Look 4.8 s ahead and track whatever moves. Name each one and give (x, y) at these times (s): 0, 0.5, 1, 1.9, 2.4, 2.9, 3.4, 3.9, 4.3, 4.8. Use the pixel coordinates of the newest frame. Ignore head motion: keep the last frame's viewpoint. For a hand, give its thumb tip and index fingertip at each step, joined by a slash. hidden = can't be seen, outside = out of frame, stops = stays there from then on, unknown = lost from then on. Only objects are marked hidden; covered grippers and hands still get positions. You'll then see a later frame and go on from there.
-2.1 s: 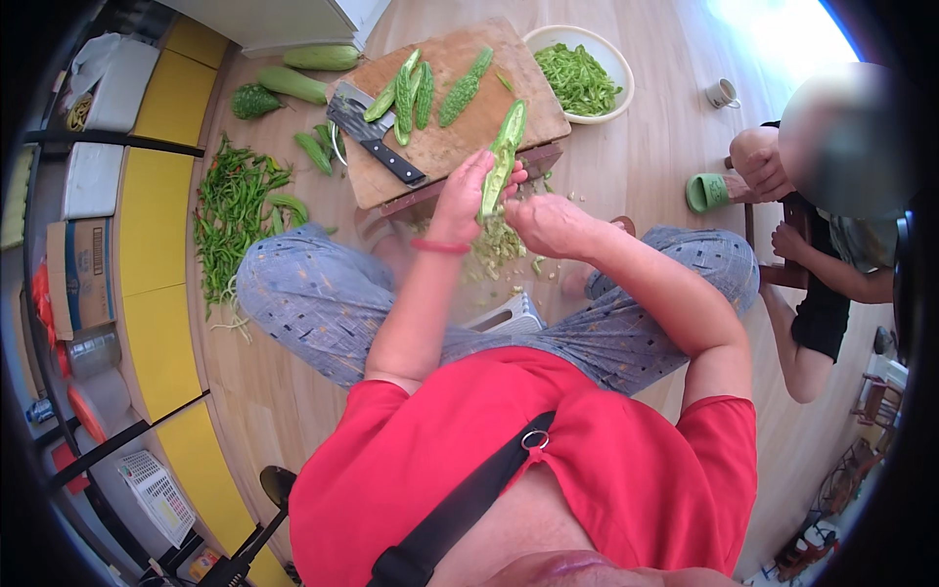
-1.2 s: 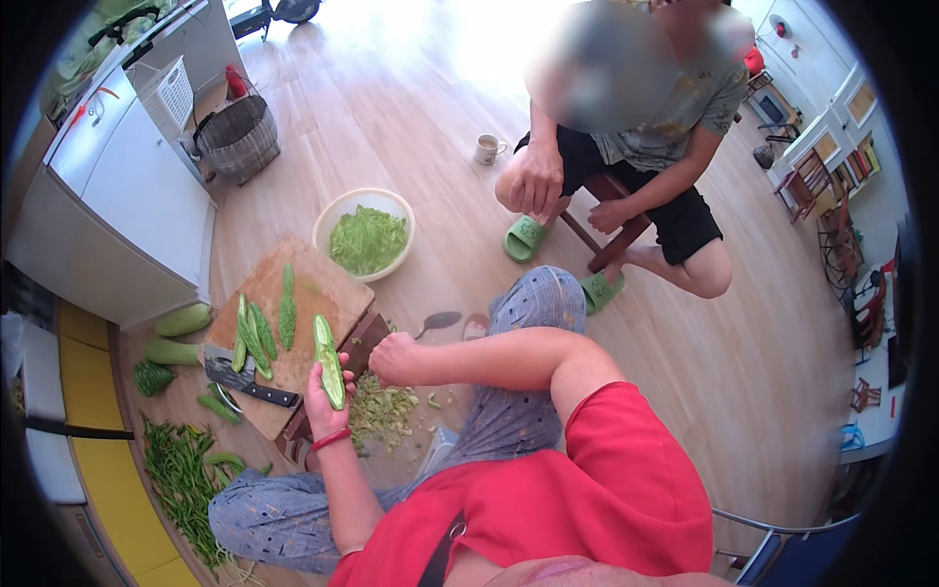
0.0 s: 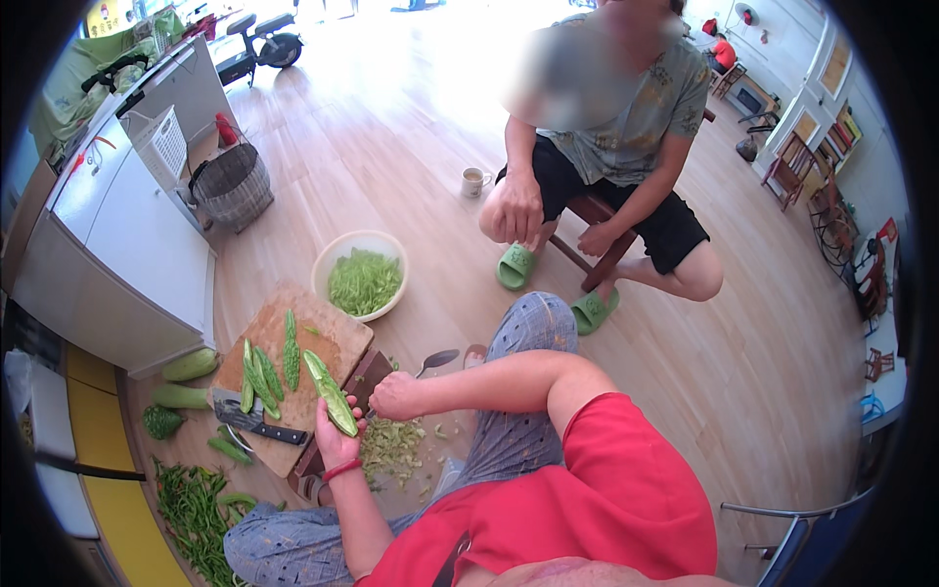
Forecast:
bitter melon half: (332, 393) (282, 371) (262, 355) (257, 365) stops
bitter melon half: (291, 351) (291, 351) (291, 351) (307, 372) (350, 389) (354, 399) (350, 398) stops
metal spoon: (420, 371) (428, 372) (385, 419) (358, 388) (357, 364) hidden hidden hidden hidden hidden
left hand: (322, 399)/(340, 395) (286, 383)/(288, 381) (264, 365)/(257, 365) (297, 372)/(312, 362) (335, 386)/(356, 370) (341, 393)/(356, 382) (337, 391)/(359, 382) (335, 395)/(358, 387) (327, 402)/(354, 394) (326, 399)/(351, 391)
right hand: (383, 414)/(392, 407) (395, 412)/(402, 409) (394, 412)/(400, 404) (378, 391)/(381, 384) (366, 373)/(374, 365) (377, 398)/(382, 395) (381, 411)/(386, 408) (382, 420)/(385, 416) (368, 450)/(383, 427) (369, 452)/(383, 432)

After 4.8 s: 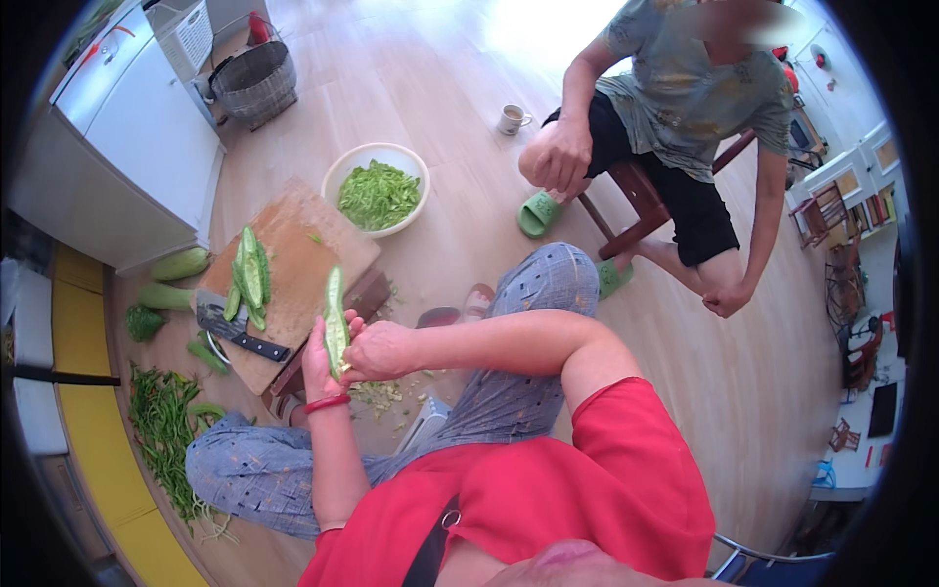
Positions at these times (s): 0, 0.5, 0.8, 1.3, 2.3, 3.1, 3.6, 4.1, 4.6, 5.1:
bitter melon half: (336, 323) (320, 319) (329, 318) (353, 342) (331, 335) (272, 261) stops
metal spoon: hidden (362, 317) (349, 278) (349, 269) (354, 300) (378, 320) (378, 303) (361, 315) (427, 299) (426, 313)
left hand: (314, 318)/(342, 313) (304, 313)/(327, 294) (314, 315)/(332, 291) (341, 315)/(347, 286) (323, 312)/(327, 305) (321, 274)/(315, 259) (365, 320)/(369, 300) (357, 393)/(349, 391) (361, 413)/(358, 396) (365, 398)/(355, 387)
right hand: (351, 383)/(369, 362) (373, 323)/(373, 318) (355, 285)/(361, 279) (356, 271)/(359, 267) (367, 305)/(373, 302) (391, 317)/(397, 312) (386, 307)/(392, 301) (377, 315)/(383, 311) (363, 347)/(382, 335) (368, 372)/(384, 351)

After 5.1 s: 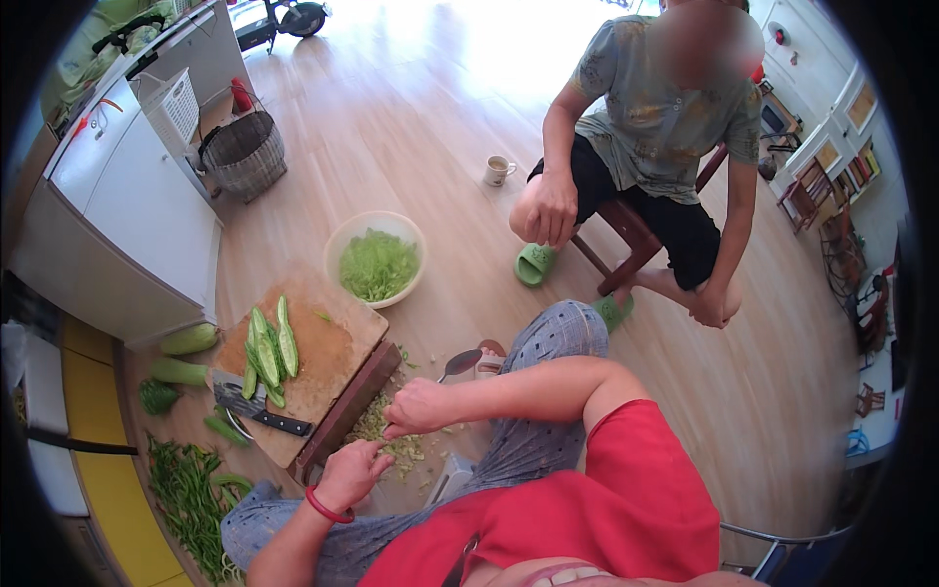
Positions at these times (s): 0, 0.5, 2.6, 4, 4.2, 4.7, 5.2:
metal spoon: (442, 379) (441, 383) (409, 363) (403, 378) (387, 358) (342, 322) (337, 324)
long slender bitter melon: hidden hidden hidden (237, 473) (230, 480) (193, 489) (213, 486)
small whole bitter melon: (226, 430) (226, 430) (226, 430) (240, 452) (243, 463) stops
left hand: (392, 464)/(381, 453) (397, 497)/(388, 478) (251, 405)/(230, 388) (252, 452)/(241, 452) (228, 481)/(230, 479) (177, 482)/(182, 474) (184, 467)/(200, 449)
right hand: (393, 440)/(406, 417) (397, 442)/(408, 423) (382, 384)/(385, 378) (380, 395)/(379, 387) (365, 391)/(358, 386) (345, 374)/(347, 372) (327, 374)/(321, 369)

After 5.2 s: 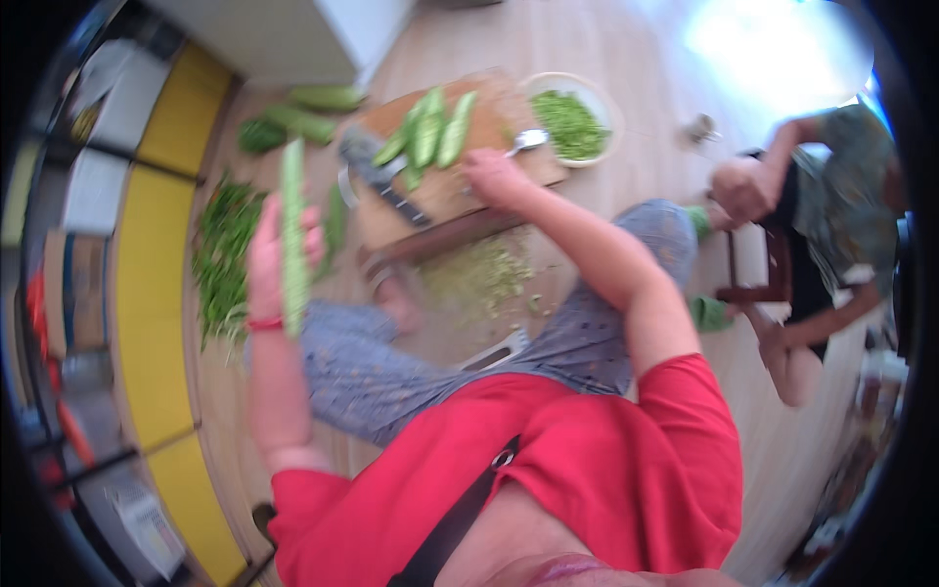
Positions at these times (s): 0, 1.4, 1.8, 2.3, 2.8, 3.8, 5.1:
cleaver with black handle: (377, 175) (476, 218) (503, 221) (476, 242) (470, 251) (456, 251) (438, 291)
long slender bitter melon: (293, 235) (435, 299) (429, 289) (429, 302) (457, 334) (373, 254) (383, 228)
left hand: (273, 201)/(304, 191) (438, 265)/(444, 277) (437, 257)/(454, 264) (439, 268)/(457, 276) (472, 307)/(491, 319) (375, 241)/(372, 243) (361, 220)/(391, 227)
right hand: (474, 188)/(470, 182) (513, 276)/(525, 268) (529, 279)/(539, 274) (513, 293)/(529, 287) (501, 296)/(510, 293) (484, 309)/(496, 306) (499, 325)/(500, 305)

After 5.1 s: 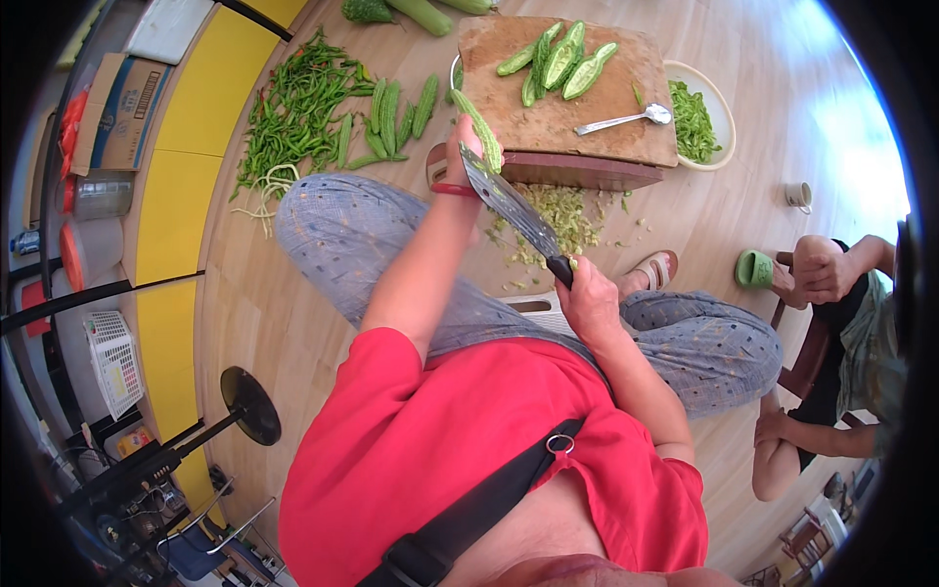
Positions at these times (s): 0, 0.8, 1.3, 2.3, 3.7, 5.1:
metal spoon: (624, 120) (624, 120) (624, 120) (624, 120) (624, 120) (631, 156)
cleaver with black handle: (516, 216) (513, 198) (504, 186) (480, 115) (488, 58) (497, 77)
long slender bitter melon: (480, 129) (496, 136) (499, 143) (501, 147) (466, 116) (591, 176)
long slender bitter melon half: hidden hidden hidden hidden (443, 96) (506, 78)
left hand: (459, 111)/(488, 132) (483, 124)/(495, 138) (477, 133)/(497, 142) (485, 125)/(506, 134) (463, 118)/(465, 115) (588, 159)/(616, 167)
right hand: (560, 279)/(572, 260) (552, 268)/(564, 250) (550, 252)/(562, 236) (548, 166)/(552, 166) (498, 118)/(510, 101) (645, 180)/(648, 178)

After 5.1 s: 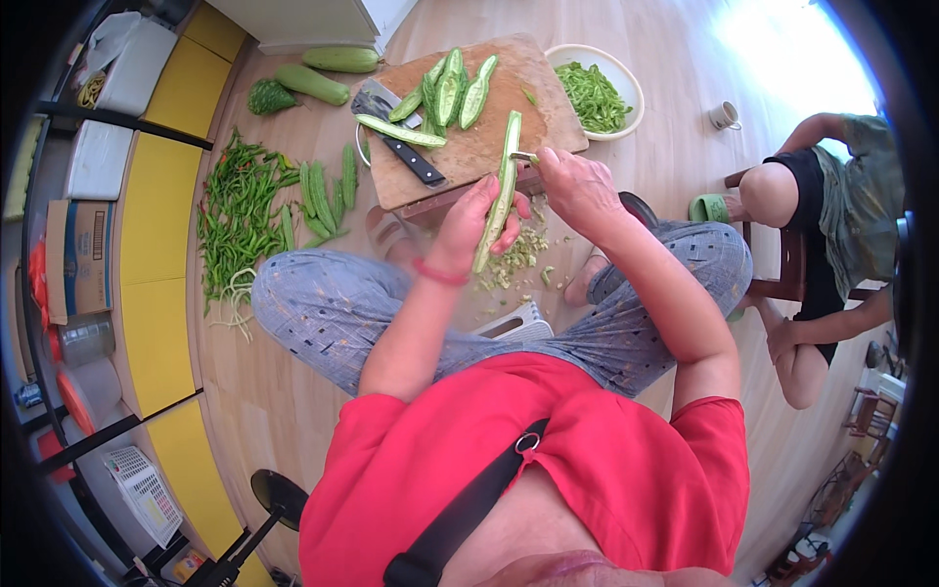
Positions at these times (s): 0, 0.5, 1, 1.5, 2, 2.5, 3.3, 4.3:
metal spoon: (531, 157) (523, 196) (519, 207) (522, 177) (514, 209) (523, 202) (597, 244) (604, 229)
long slender bitter melon: (500, 191) (507, 204) (504, 201) (506, 205) (499, 206) (499, 203) (505, 215) (523, 196)
left hand: (491, 178)/(519, 173) (500, 188)/(525, 188) (500, 183)/(523, 183) (499, 183)/(523, 186) (493, 186)/(515, 187) (497, 182)/(524, 185) (506, 196)/(529, 197) (511, 203)/(533, 191)
right hand: (548, 173)/(551, 170) (532, 212)/(541, 201) (536, 220)/(535, 213) (527, 205)/(542, 195) (530, 225)/(533, 223) (514, 224)/(536, 215) (515, 229)/(536, 224) (535, 216)/(545, 213)

